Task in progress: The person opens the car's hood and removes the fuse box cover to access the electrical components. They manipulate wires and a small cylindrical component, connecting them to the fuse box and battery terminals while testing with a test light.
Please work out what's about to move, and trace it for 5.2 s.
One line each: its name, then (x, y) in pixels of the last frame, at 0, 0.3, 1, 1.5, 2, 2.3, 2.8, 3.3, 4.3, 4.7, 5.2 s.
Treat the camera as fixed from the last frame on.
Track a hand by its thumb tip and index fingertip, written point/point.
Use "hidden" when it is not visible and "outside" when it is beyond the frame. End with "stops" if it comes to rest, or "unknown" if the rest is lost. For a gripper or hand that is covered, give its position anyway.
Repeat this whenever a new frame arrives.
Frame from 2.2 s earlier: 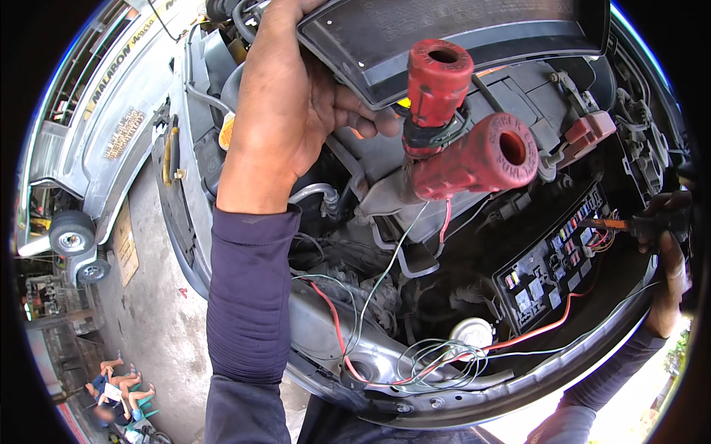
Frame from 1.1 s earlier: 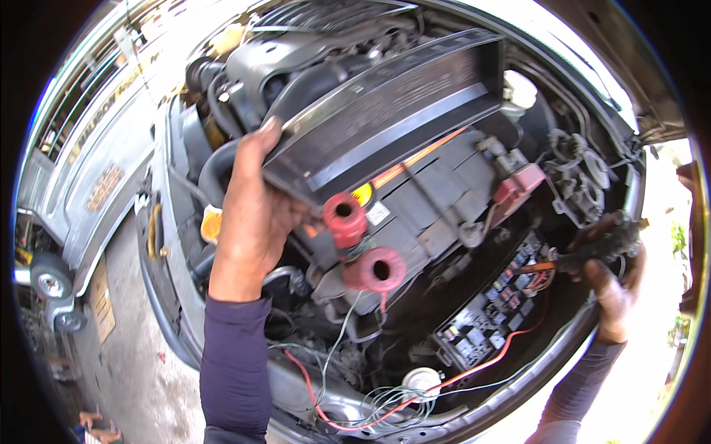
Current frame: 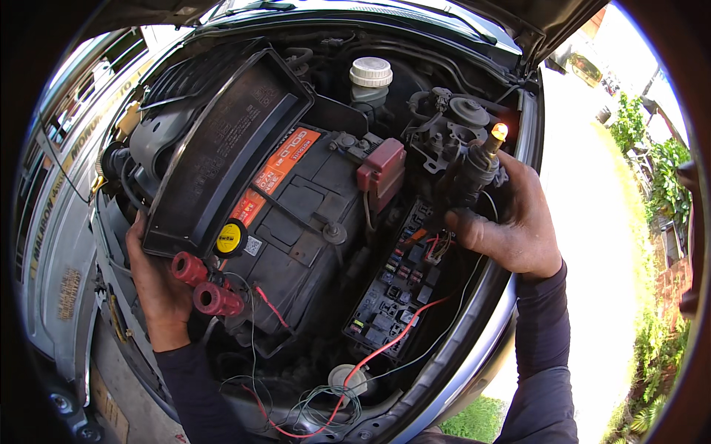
black fuse box cover: (226, 144) (225, 146) (209, 142) (250, 168) (256, 176) stops
test light with orange probe: (467, 183) (467, 182) (463, 180) (478, 157) (509, 180) (378, 391) (505, 354) (536, 180) (539, 184) (546, 189) (537, 185)
left hand: (134, 217)/(161, 203) (134, 219)/(158, 205) (127, 222)/(151, 205) (212, 220)/(191, 189) (151, 205)/(147, 193) (156, 280)/(161, 254) (409, 265)/(391, 245) (406, 256)/(396, 238) (420, 246)/(398, 237) (418, 252)/(397, 238) (423, 250)/(402, 232)
right hand: (449, 233)/(458, 148) (449, 233)/(454, 148) (448, 225)/(448, 155) (468, 177)/(471, 129) (456, 217)/(487, 149) (393, 404)/(369, 408) (486, 397)/(509, 399) (499, 192)/(508, 145) (503, 202)/(509, 146) (508, 201)/(515, 153) (503, 196)/(504, 151)

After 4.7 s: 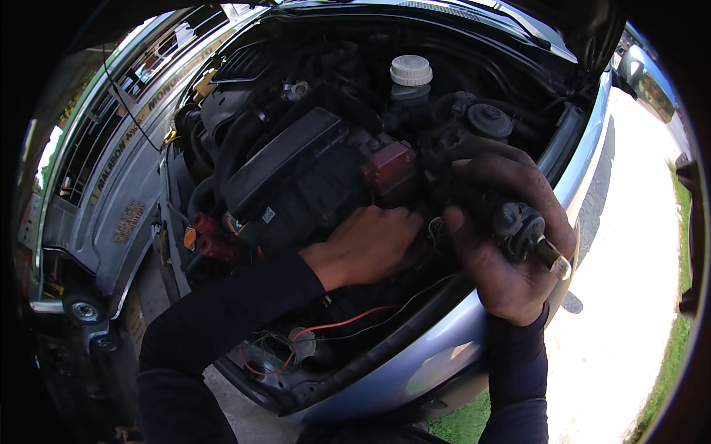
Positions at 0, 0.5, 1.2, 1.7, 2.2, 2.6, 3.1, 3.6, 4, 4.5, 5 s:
test light with orange probe: (505, 222) (506, 214) (496, 192) (491, 205) (499, 204) (502, 209) stops
right hand: (454, 225)/(462, 173) (462, 219)/(469, 169) (475, 201)/(484, 166) (462, 212)/(471, 176) (467, 210)/(476, 173) (462, 212)/(473, 174) (460, 215)/(472, 169) stops

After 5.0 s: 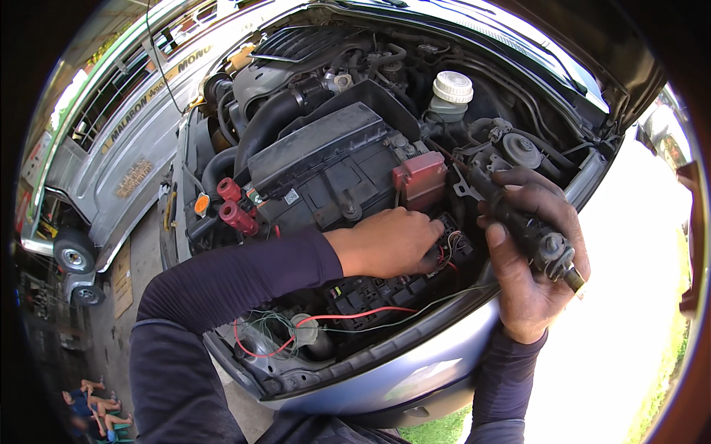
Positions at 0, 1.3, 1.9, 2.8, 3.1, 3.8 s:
test light with orange probe: (532, 231) (499, 227) (483, 237) (476, 241) stops
small black relay with brass pins: hidden (358, 256) (349, 263) stops
left hand: (429, 262)/(425, 239) (353, 251)/(349, 258) (337, 257)/(344, 266) stops
right hand: (489, 233)/(509, 191) (469, 247)/(489, 215) (453, 259)/(470, 229) (454, 263)/(463, 231) stops

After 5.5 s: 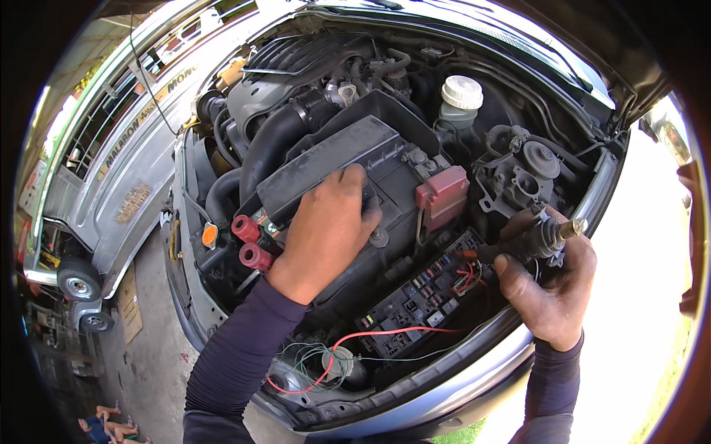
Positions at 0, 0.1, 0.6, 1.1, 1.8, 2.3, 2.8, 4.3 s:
test light with orange probe: (528, 242) (533, 239) (564, 232) (570, 231) (560, 228) (518, 234) (517, 240) (522, 232)
short red jumper wire: (467, 276) (467, 276) (467, 276) (467, 276) (459, 271) (447, 273) (446, 274) (440, 281)
left hand: (375, 200)/(358, 184) (375, 196)/(360, 189) (416, 227)/(419, 213) (451, 265)/(465, 255) (439, 260)/(457, 250) (428, 264)/(443, 254) (427, 263)/(441, 256) (424, 278)/(433, 269)
right hand: (507, 267)/(516, 237) (509, 264)/(518, 234) (548, 237)/(562, 205) (555, 235)/(569, 204) (535, 240)/(544, 213) (499, 265)/(504, 239) (499, 277)/(502, 237) (497, 261)/(508, 241)

